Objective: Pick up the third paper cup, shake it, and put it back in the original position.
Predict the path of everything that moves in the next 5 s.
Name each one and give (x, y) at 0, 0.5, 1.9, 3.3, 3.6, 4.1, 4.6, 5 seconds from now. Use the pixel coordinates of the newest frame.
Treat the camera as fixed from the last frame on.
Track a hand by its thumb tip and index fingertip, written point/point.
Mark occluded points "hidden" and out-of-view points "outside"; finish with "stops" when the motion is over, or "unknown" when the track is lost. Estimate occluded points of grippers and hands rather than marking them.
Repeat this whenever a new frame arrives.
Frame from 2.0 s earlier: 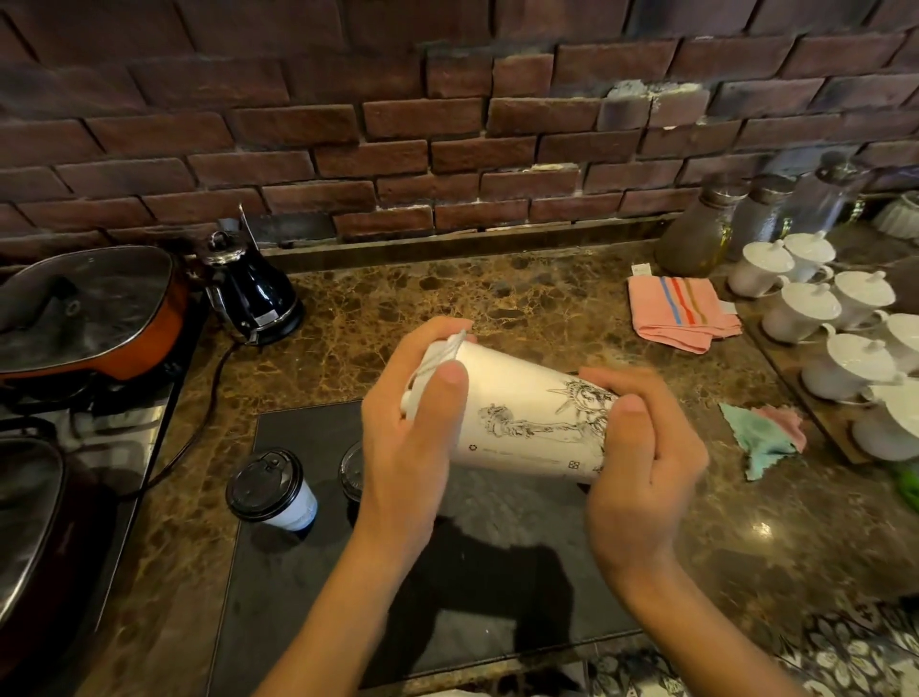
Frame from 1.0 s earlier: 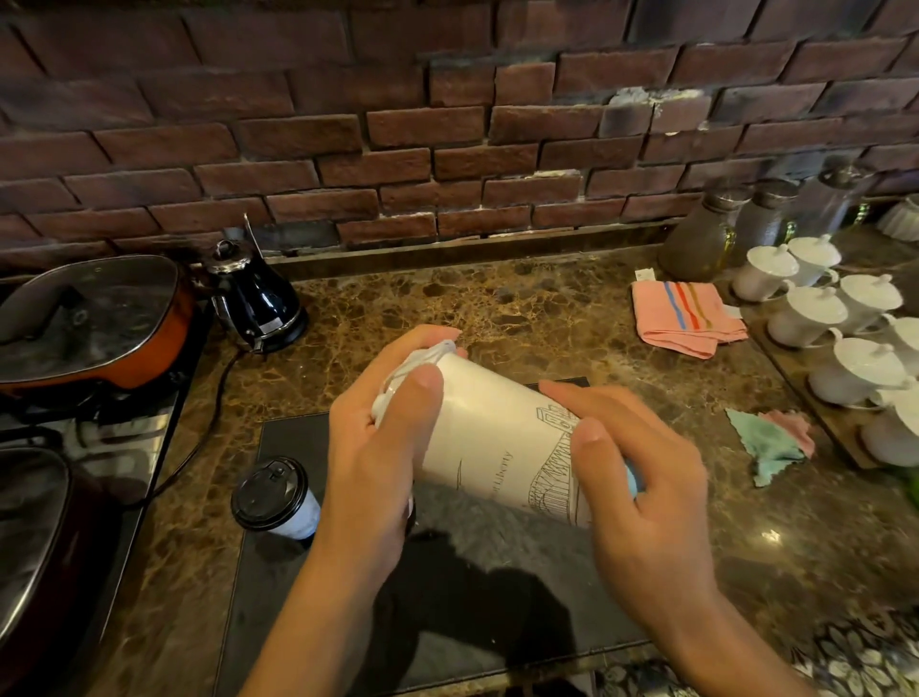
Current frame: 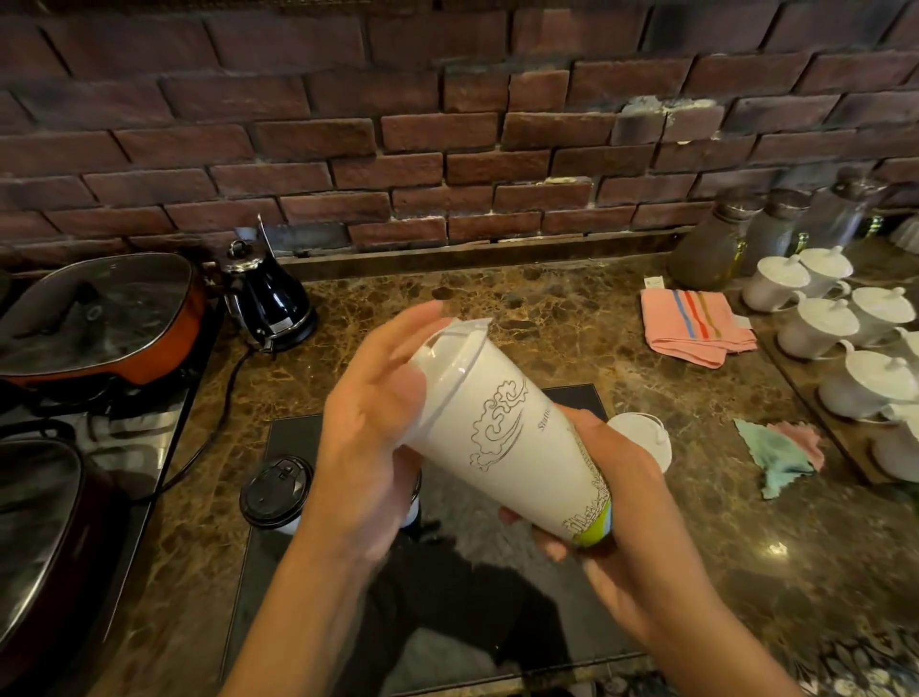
printed paper cup with white lid: (505, 437) (483, 430) (491, 445) (489, 446) (488, 453) (520, 469) (494, 466) (495, 442)
left hand: (428, 361)/(448, 315) (442, 410)/(442, 347) (464, 415)/(445, 350) (463, 421)/(434, 339) (469, 433)/(432, 357) (482, 458)/(460, 369) (475, 448)/(447, 353) (513, 462)/(476, 378)
right hand: (553, 416)/(508, 416) (489, 514)/(521, 396) (554, 429)/(470, 446) (581, 421)/(499, 450) (562, 441)/(499, 441) (580, 444)/(475, 469) (550, 458)/(482, 437) (550, 413)/(512, 391)

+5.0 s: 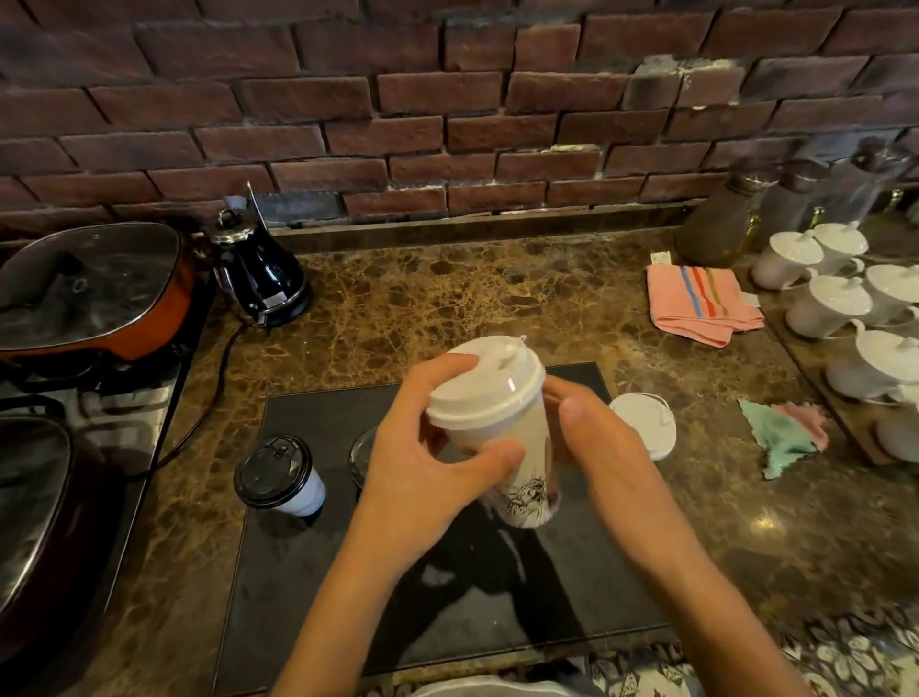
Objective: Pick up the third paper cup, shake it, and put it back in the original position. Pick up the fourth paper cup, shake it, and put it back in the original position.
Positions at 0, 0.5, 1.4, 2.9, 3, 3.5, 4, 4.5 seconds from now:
printed paper cup with white lid: (500, 428) (506, 419) (498, 450) (523, 447) (523, 447) (523, 447) hidden hidden
printed paper cup with white lid: (642, 428) (642, 428) (642, 428) (642, 428) (641, 430) (678, 444) (866, 470) (891, 467)
left hand: (518, 448)/(480, 359) (528, 459)/(488, 392) (508, 480)/(477, 436) (694, 455)/(650, 380) (694, 451)/(660, 378) (694, 429)/(667, 389) (783, 385)/(768, 378) (827, 365)/(801, 359)
right hand: (558, 397)/(517, 373) (532, 409)/(515, 387) (519, 449)/(506, 430) (634, 462)/(638, 418) (622, 453)/(623, 416) (670, 498)/(661, 435) (897, 510)/(859, 404) outside/(911, 401)

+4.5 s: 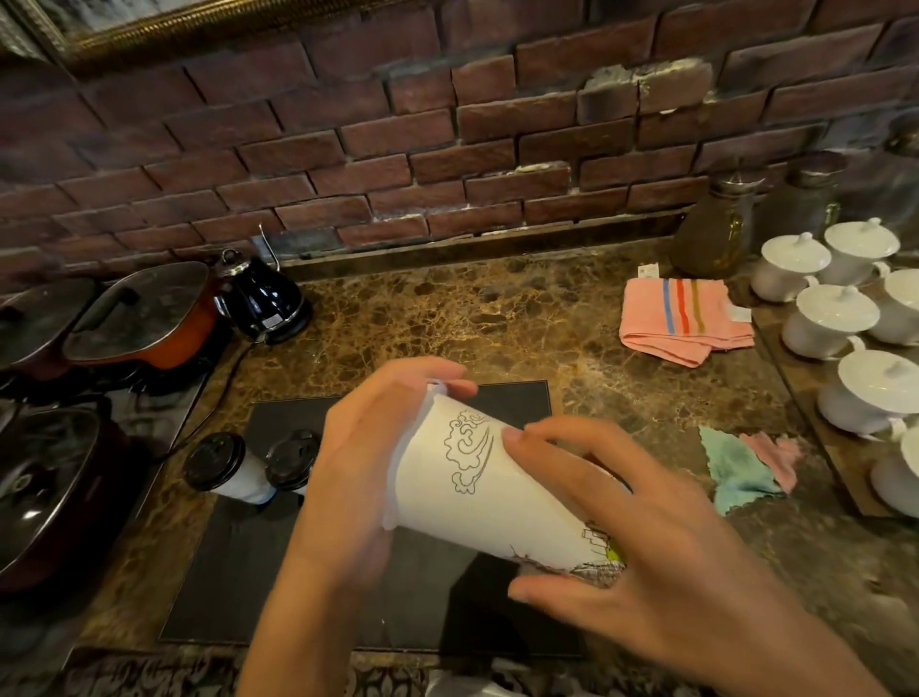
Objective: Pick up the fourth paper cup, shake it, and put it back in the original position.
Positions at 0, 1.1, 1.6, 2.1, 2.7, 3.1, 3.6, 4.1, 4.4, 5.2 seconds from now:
printed paper cup with white lid: (495, 486) (512, 496) (510, 528) (510, 534) (505, 518) (495, 471) (490, 491) (486, 485) (500, 505) (493, 490)
left hand: (429, 384)/(465, 379) (422, 384)/(465, 372) (413, 425)/(463, 396) (418, 433)/(476, 408) (405, 410)/(462, 381) (441, 457)/(439, 360) (447, 476)/(434, 372) (467, 463)/(442, 385) (468, 496)/(444, 394) (483, 486)/(446, 385)
right hand: (513, 587)/(506, 422) (523, 600)/(518, 423) (541, 586)/(501, 472) (528, 637)/(509, 461) (526, 643)/(505, 444) (547, 496)/(472, 455) (573, 621)/(487, 486) (481, 589)/(515, 437) outside/(476, 528) (554, 540)/(508, 455)

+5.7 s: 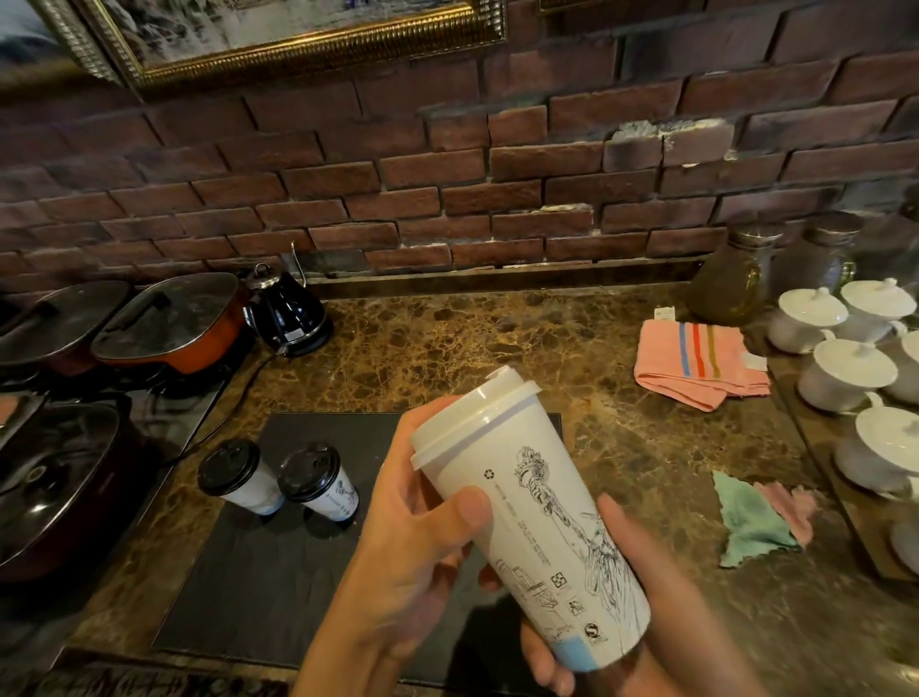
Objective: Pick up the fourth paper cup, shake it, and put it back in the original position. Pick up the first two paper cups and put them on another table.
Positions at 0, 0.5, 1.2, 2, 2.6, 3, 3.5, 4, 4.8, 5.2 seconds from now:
printed paper cup with white lid: (531, 517) (537, 507) (527, 461) (521, 499) stops
left hand: (508, 515)/(486, 414) (519, 510)/(481, 406) (549, 512)/(500, 423) (514, 514)/(501, 488) (518, 503)/(506, 480) (512, 504)/(483, 472) (432, 538)/(380, 475) (251, 557)/(179, 516) (232, 519)/(194, 482) (250, 498)/(221, 455)
right hand: (587, 515)/(473, 533) (593, 513)/(530, 481) (561, 459)/(553, 419) (544, 504)/(536, 475) (545, 494)/(537, 467) (548, 493)/(568, 457) (504, 532)/(529, 464) (337, 539)/(359, 465) (299, 533)/(366, 495) (286, 509)/(344, 466)

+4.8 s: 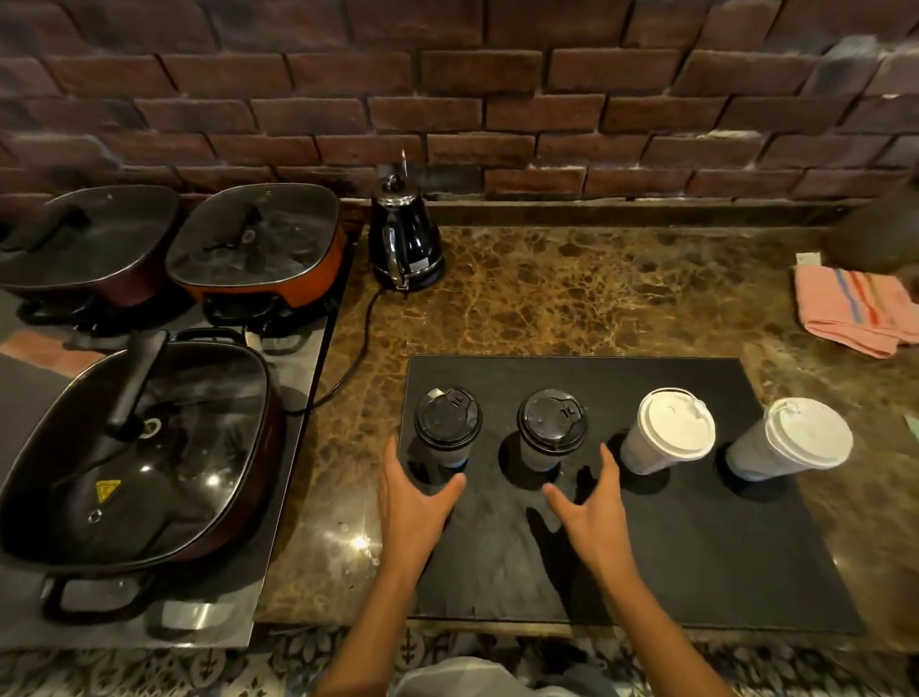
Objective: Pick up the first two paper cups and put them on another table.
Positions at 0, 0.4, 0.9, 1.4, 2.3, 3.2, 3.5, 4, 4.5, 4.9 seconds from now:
paper cup with black lid: (448, 428) (446, 427) (444, 420) (349, 424) outside hidden hidden hidden hidden hidden
paper cup with black lid: (550, 430) (551, 430) (545, 420) (479, 398) outside hidden hidden hidden hidden hidden
left hand: (464, 476)/(391, 434) (479, 452)/(413, 404) (477, 446)/(434, 398) (393, 442)/(322, 400) outside unknown
right hand: (542, 488)/(601, 445) (516, 463)/(568, 416) (509, 451)/(558, 406) (442, 439)/(492, 375) outside/(361, 681) unknown

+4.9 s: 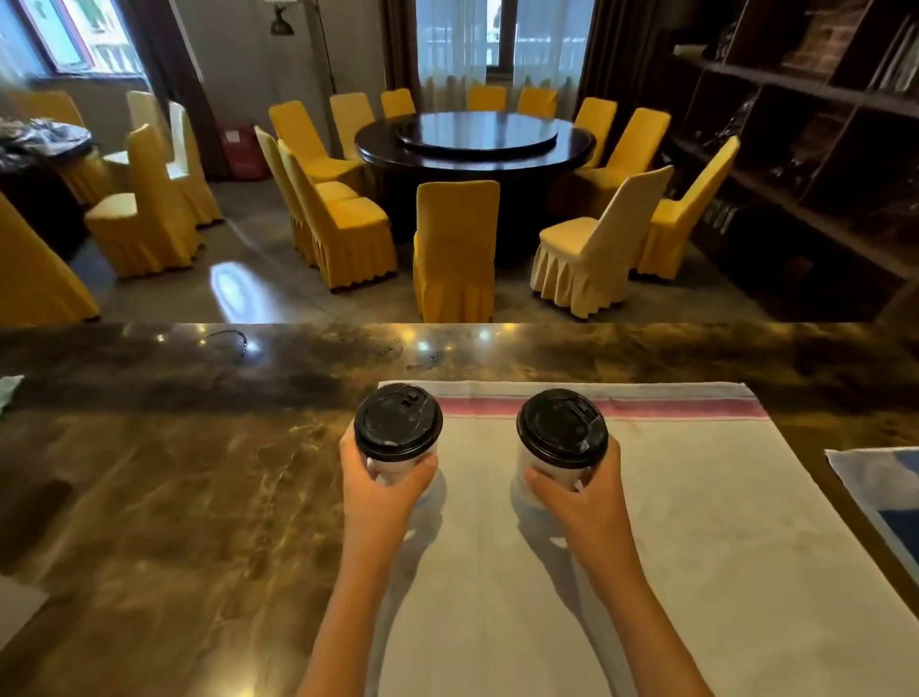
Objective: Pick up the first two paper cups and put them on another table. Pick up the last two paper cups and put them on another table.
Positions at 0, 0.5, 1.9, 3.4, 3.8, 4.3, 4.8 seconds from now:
paper cup with black lid: (560, 444) (546, 427) (541, 430) hidden hidden hidden hidden
left hand: (433, 460)/(377, 414) (435, 447)/(391, 407) (433, 490)/(365, 427) unknown
right hand: (520, 471)/(574, 417) (511, 451)/(561, 404) (514, 469)/(569, 416) unknown

